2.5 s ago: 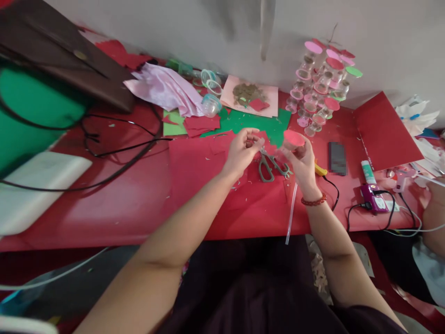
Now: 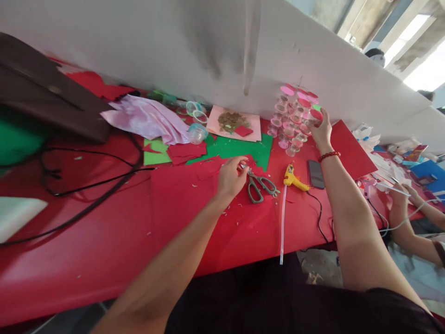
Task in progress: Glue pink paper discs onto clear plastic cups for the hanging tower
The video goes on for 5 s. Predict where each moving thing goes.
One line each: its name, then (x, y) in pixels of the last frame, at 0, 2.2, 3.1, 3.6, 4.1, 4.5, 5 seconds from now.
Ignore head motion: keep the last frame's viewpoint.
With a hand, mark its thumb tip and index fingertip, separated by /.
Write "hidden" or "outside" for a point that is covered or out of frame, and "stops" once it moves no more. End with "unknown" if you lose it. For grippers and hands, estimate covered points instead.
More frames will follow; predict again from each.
clear plastic cup with red paper disc: (316, 117) (301, 106) stops
left hand: (246, 168)/(248, 161) (246, 171)/(250, 168) (246, 172)/(250, 169) stops
right hand: (309, 124)/(319, 106) (280, 151)/(281, 152) unknown

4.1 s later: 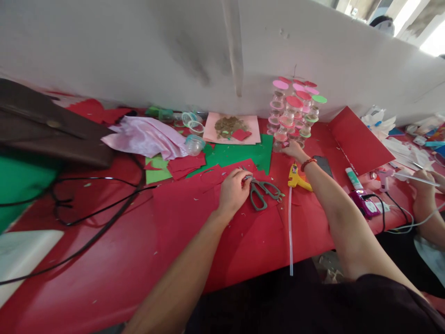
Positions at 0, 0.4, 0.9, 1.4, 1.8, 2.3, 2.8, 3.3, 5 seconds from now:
left hand: (248, 178)/(252, 176) (248, 178)/(252, 176) (248, 178)/(252, 177) (248, 179)/(252, 177) (248, 178)/(252, 177) (249, 178)/(253, 176) (249, 179)/(254, 176) (250, 179)/(255, 177) (175, 239)/(173, 225)
right hand: (280, 149)/(281, 147) (299, 133)/(299, 131) unknown

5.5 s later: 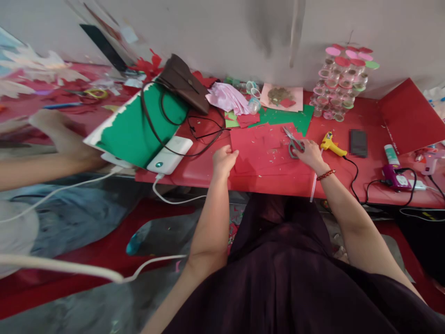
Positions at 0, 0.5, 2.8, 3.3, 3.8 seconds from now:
gray-handled scissors: (293, 142) (297, 139) (305, 132) stops
cut red paper sheet with scraps: (263, 148) hidden (207, 246) (201, 257) (193, 273)
right hand: (294, 151)/(299, 143) (299, 145)/(298, 143) (243, 215)/(241, 211) (245, 210)/(249, 212) (252, 214)/(249, 215)

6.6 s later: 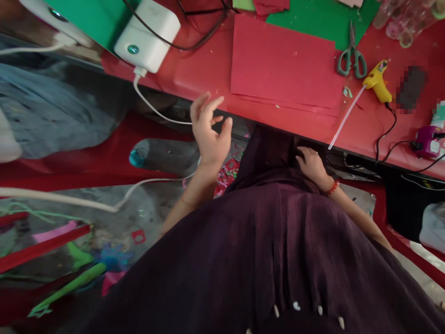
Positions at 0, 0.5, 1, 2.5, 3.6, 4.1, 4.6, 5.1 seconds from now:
small clear plastic cup: outside outside outside outside (332, 46) (327, 47) (325, 50) (331, 50)
left hand: (232, 117)/(224, 98) (245, 87)/(241, 67) (254, 86)/(255, 64) outside (335, 43)/(338, 33) (325, 39)/(322, 39) (318, 52)/(315, 57) (324, 48)/(320, 52)
right hand: (295, 156)/(292, 149) (321, 148)/(316, 141) (341, 148)/(340, 142) (331, 73)/(324, 76) (335, 51)/(335, 45) (324, 47)/(324, 35) (319, 50)/(322, 40) (320, 48)/(323, 38)

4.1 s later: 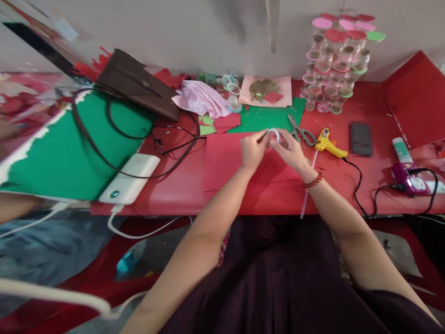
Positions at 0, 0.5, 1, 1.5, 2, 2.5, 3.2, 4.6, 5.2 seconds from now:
left hand: (270, 133)/(270, 131) (270, 140)/(270, 141) (272, 138)/(272, 139) (270, 141)/(271, 144) (266, 138)/(273, 134) (271, 141)/(273, 144) (267, 132)/(269, 135) (257, 132)/(260, 133) (267, 138)/(264, 140)
right hand: (268, 141)/(268, 132) (267, 143)/(269, 133) (266, 142)/(269, 133) (267, 146)/(268, 136) (275, 144)/(274, 132) (269, 144)/(270, 135) (276, 141)/(274, 135) (282, 137)/(279, 132) (275, 141)/(274, 135)

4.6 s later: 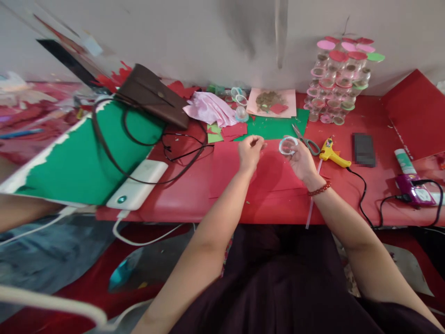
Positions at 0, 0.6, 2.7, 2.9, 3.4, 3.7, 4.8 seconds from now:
small clear plastic cup: (288, 147) (281, 149) hidden (276, 140) (277, 138) (280, 143) (276, 142)
left hand: (263, 140)/(265, 142) (273, 146)/(270, 148) unknown

